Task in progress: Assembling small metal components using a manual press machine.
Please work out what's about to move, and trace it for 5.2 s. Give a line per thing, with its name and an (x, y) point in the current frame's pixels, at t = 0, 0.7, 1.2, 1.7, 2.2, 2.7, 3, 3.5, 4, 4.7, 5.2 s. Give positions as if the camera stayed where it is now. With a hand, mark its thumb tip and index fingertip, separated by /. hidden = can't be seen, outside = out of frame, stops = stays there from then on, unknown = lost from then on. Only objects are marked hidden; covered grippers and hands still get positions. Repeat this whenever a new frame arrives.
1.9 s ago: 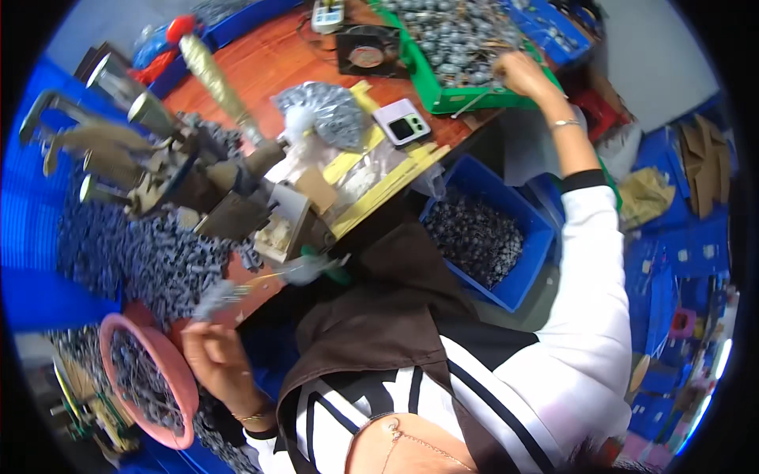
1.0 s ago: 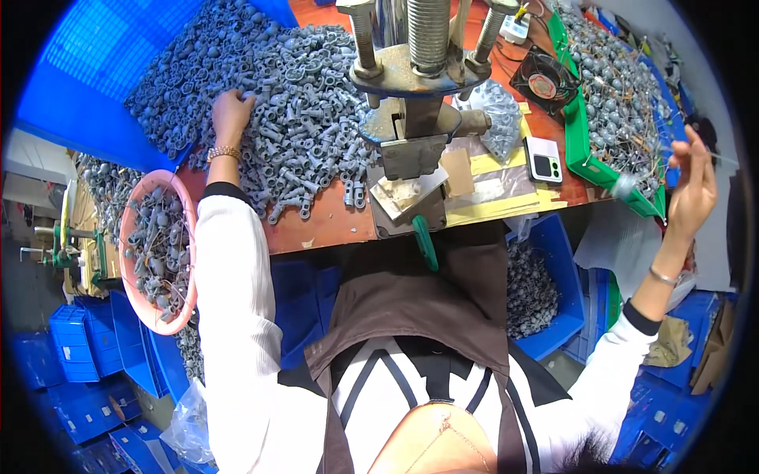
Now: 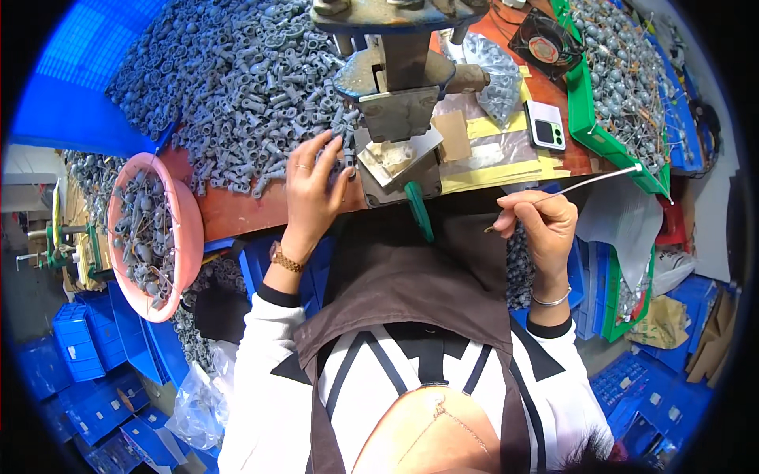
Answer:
press lever with red knob: (455, 44) (455, 44) (455, 44) (455, 44) (455, 44) (455, 44) (455, 44) (455, 44) (455, 44) (496, 71) outside
white-tipped wire with gray ball: (557, 193) (538, 197) (521, 185) (469, 192) (400, 191) (401, 195) (413, 191) (386, 189) (383, 167) (376, 162) (390, 226)
small gray joint piece: (346, 154) (401, 148) (399, 149) (395, 152) (395, 152) (395, 152) (395, 152) (395, 152) (395, 152) (395, 152) (397, 217)
small gray socket piece: hidden hidden hidden (348, 168) (359, 179) (371, 184) (418, 181) (393, 185) (372, 167) (364, 163) (382, 219)
left hand: (342, 161)/(337, 136) (393, 165)/(400, 157) (400, 164)/(403, 161) (335, 172)/(334, 160) (359, 190)/(356, 170) (378, 193)/(368, 168) (405, 211)/(412, 194) (377, 188)/(364, 160) (388, 164)/(382, 149) (381, 166)/(378, 154) (373, 217)/(382, 228)
right hand: (518, 201)/(502, 200) (500, 203)/(486, 203) (498, 202)/(483, 206) (492, 208)/(478, 209) (423, 205)/(429, 205) (424, 208)/(432, 209) (420, 196)/(423, 204) (409, 174)/(409, 167) (401, 170)/(412, 168) (468, 104)/(493, 84) (652, 87)/(656, 86)

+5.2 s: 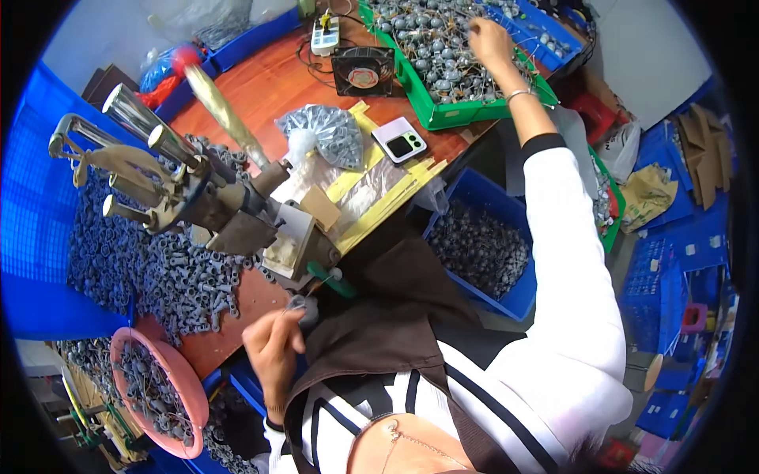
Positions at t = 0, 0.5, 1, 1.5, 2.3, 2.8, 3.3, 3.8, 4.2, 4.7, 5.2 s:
white-tipped wire with gray ball: hidden hidden hidden hidden hidden hidden hidden (386, 237) (296, 288) (290, 291) (306, 271)
small gray socket piece: hidden hidden hidden hidden hidden hidden hidden (213, 280) (261, 279) (257, 281) (309, 265)
left hand: (284, 311)/(299, 315) (143, 414)/(139, 400) (157, 247)/(148, 239) (179, 218)/(182, 216) (284, 266)/(282, 260) (274, 271)/(269, 257) (213, 244)/(211, 240) (204, 279)/(207, 263) (249, 283)/(250, 260) (258, 285)/(249, 262) (270, 301)/(277, 288)
right hand: (468, 30)/(472, 25) (465, 12)/(473, 17) outside outside/(474, 10) outside outside unknown

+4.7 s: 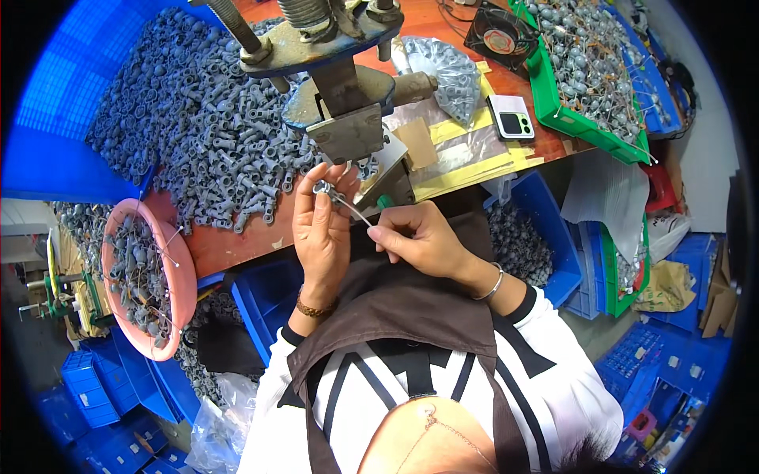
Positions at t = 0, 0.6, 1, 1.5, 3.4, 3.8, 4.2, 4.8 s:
white-tipped wire with gray ball: (359, 214) (385, 200) (367, 203) (357, 181) hidden hidden hidden hidden
white-tipped wire with gray ball: hidden hidden hidden hidden hidden hidden (670, 55) (561, 210)
small gray socket piece: (325, 190) (392, 195) (363, 203) (346, 184) hidden hidden hidden hidden
left hand: (325, 194)/(323, 164) (335, 218)/(350, 206) (373, 210)/(365, 192) (357, 183)/(351, 170) (205, 200)/(192, 183) (270, 71)/(265, 63) (246, 87)/(240, 71) (337, 179)/(330, 163)
right hand: (375, 229)/(388, 246) (405, 190)/(401, 191) (377, 191)/(374, 186) (375, 187)/(381, 182) (644, 33)/(638, 32) unknown

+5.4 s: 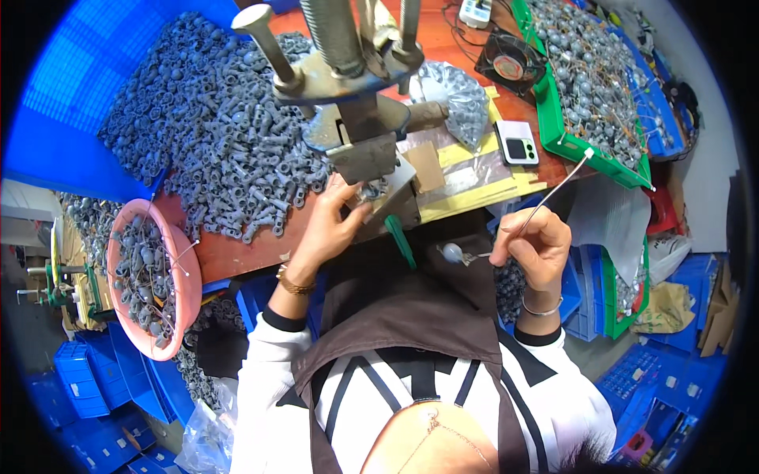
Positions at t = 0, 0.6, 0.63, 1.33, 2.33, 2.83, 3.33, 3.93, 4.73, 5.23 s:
press lever with red knob: (411, 79) (411, 79) (411, 79) (411, 79) (411, 79) (411, 79) (406, 57) (398, 28) hidden hidden
white-tipped wire with gray ball: (522, 228) (450, 249) (445, 247) (380, 220) (364, 221) (361, 199) (353, 199) (392, 264) hidden hidden
white-tipped wire with gray ball: hidden hidden hidden hidden hidden hidden hidden hidden (640, 61) (577, 204)
small gray joint piece: (371, 190) (373, 188) (373, 188) (373, 188) (373, 188) (373, 188) (373, 188) (399, 261) hidden hidden
small gray socket piece: hidden hidden hidden (355, 208) (369, 218) (349, 201) (343, 205) (377, 257) hidden hidden
left hand: (364, 202)/(361, 184) (248, 100)/(248, 93) (242, 101)/(241, 93) (343, 212)/(345, 197) (374, 231)/(367, 213) (362, 204)/(358, 188) (361, 202)/(357, 191) (354, 258)/(369, 270) (240, 115)/(229, 100) (283, 130)/(280, 114)
right hand: (517, 238)/(512, 238) (460, 256)/(451, 255) (455, 255)/(447, 257) (393, 231)/(407, 237) (378, 214)/(378, 206) (388, 205)/(391, 198) (403, 18)/(406, 2) (565, 67)/(567, 73) (664, 54)/(649, 38) (612, 208)/(587, 191)

